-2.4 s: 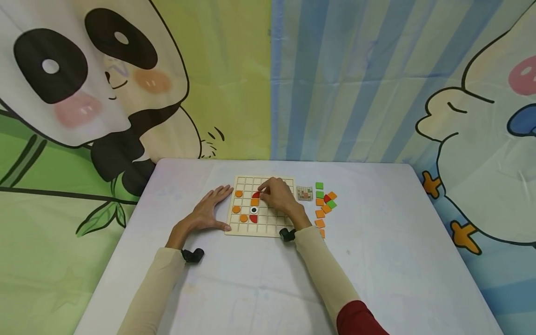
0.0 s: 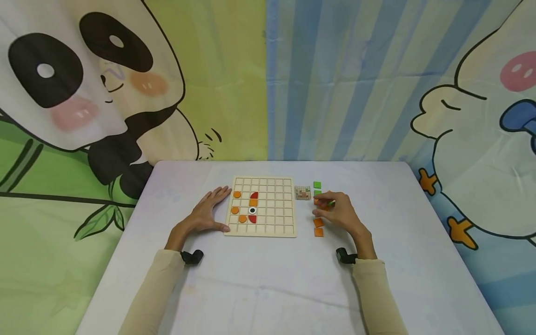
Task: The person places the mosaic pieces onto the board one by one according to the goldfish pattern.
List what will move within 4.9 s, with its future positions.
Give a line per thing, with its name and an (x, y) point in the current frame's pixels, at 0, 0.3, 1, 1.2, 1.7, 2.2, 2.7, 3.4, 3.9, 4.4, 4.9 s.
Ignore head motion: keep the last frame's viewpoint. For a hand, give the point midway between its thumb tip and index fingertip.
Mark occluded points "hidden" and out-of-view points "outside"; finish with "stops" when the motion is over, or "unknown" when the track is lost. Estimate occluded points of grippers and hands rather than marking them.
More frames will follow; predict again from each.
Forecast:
orange square tile: (318, 222) (318, 222) (318, 223) (319, 224) (293, 213) (264, 218) stops
right hand: (311, 207) (319, 212) (318, 225) (319, 225) (294, 215) (263, 221) (260, 220) (259, 221) (261, 220) (294, 226) (315, 236)

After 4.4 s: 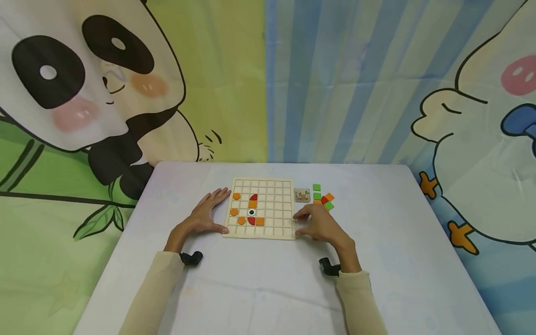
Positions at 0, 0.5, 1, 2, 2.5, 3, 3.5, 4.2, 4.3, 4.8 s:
orange square tile: (317, 235) (317, 235) (317, 236) (289, 219) (267, 211) (261, 212) stops
right hand: (293, 228) (314, 239) (315, 239) (287, 221) (265, 213) (258, 213) (258, 214) (260, 212) (266, 208) (297, 207)

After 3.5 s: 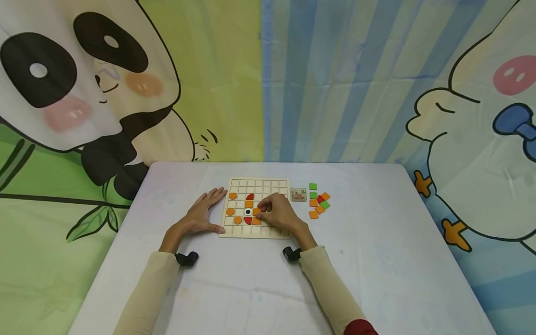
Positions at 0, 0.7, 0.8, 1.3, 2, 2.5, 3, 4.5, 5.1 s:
orange square tile: (313, 214) (313, 214) (313, 214) (313, 214) (313, 215) (313, 214) (303, 211) (264, 203) (258, 204)
right hand: (254, 213) (257, 212) (262, 208) (293, 207) (312, 217) (311, 218) (301, 213) (260, 203) (254, 203)

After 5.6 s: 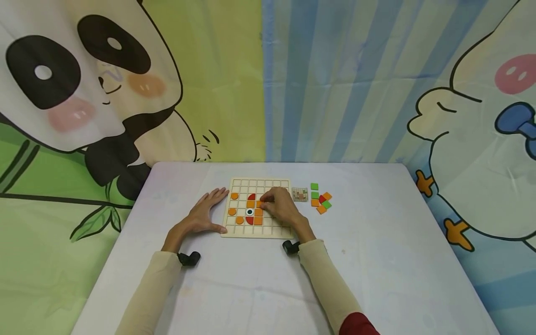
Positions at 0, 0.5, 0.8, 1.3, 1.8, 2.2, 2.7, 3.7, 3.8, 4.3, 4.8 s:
orange square tile: (321, 209) (321, 209) (321, 209) (321, 209) (321, 209) (321, 210) (321, 213) (310, 214) (307, 215) (288, 214) (270, 219)
right hand: (257, 203) (256, 204) (257, 203) (276, 200) (310, 207) (318, 211) (320, 215) (310, 217) (307, 218) (286, 217) (268, 221)

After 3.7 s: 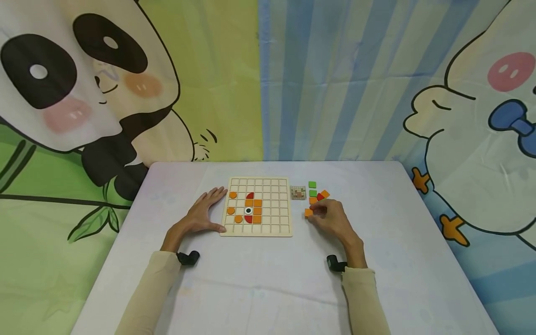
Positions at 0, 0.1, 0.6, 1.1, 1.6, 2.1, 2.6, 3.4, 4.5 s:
orange square tile: (308, 212) (305, 213) (286, 212) (269, 217) stops
right hand: (308, 215) (305, 216) (285, 215) (267, 220) (265, 221) (264, 222) (264, 222) (265, 221) (311, 202)

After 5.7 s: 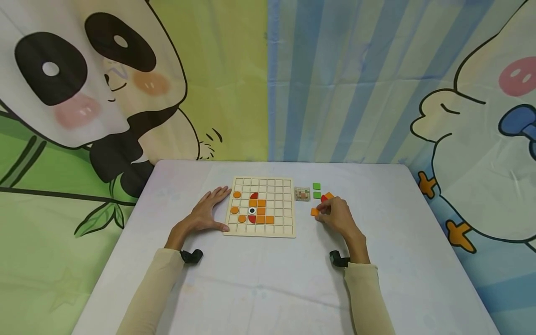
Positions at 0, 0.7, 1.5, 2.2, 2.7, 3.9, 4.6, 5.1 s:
orange square tile: (314, 212) (308, 214) (292, 212) (278, 212) (273, 211) stops
right hand: (315, 214) (309, 216) (291, 214) (277, 215) (272, 213) (269, 212) (290, 201) (325, 191)

